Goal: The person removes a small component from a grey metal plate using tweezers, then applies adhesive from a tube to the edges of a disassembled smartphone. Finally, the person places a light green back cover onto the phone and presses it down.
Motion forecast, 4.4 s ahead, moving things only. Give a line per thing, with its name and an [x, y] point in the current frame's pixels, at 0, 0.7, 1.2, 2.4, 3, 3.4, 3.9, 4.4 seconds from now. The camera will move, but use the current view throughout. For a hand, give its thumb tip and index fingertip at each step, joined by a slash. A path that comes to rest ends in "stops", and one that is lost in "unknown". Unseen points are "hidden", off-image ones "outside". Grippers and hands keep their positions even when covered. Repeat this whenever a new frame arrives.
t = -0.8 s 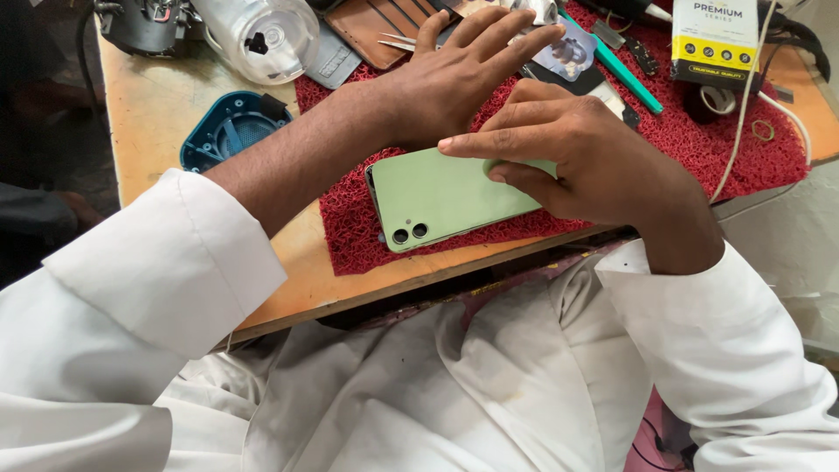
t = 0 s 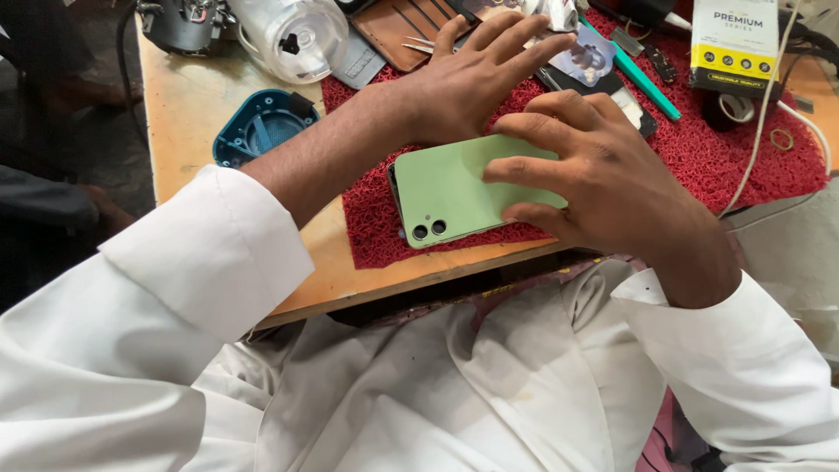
light green phone back cover: [485, 185] [485, 193] [480, 195] [487, 195] [487, 190] [496, 201] [454, 284] [494, 309]
left hand: [499, 152]/[569, 41] [433, 271]/[403, 201] [423, 281]/[414, 251] [500, 277]/[460, 187] [503, 280]/[466, 175] [532, 284]/[489, 177] [551, 388]/[524, 268] [590, 392]/[574, 298]
right hand: [502, 220]/[493, 179] [513, 225]/[478, 194] [511, 227]/[475, 198] [519, 224]/[487, 192] [515, 201]/[526, 141] [668, 178]/[648, 123] [611, 308]/[598, 267] [611, 318]/[606, 258]

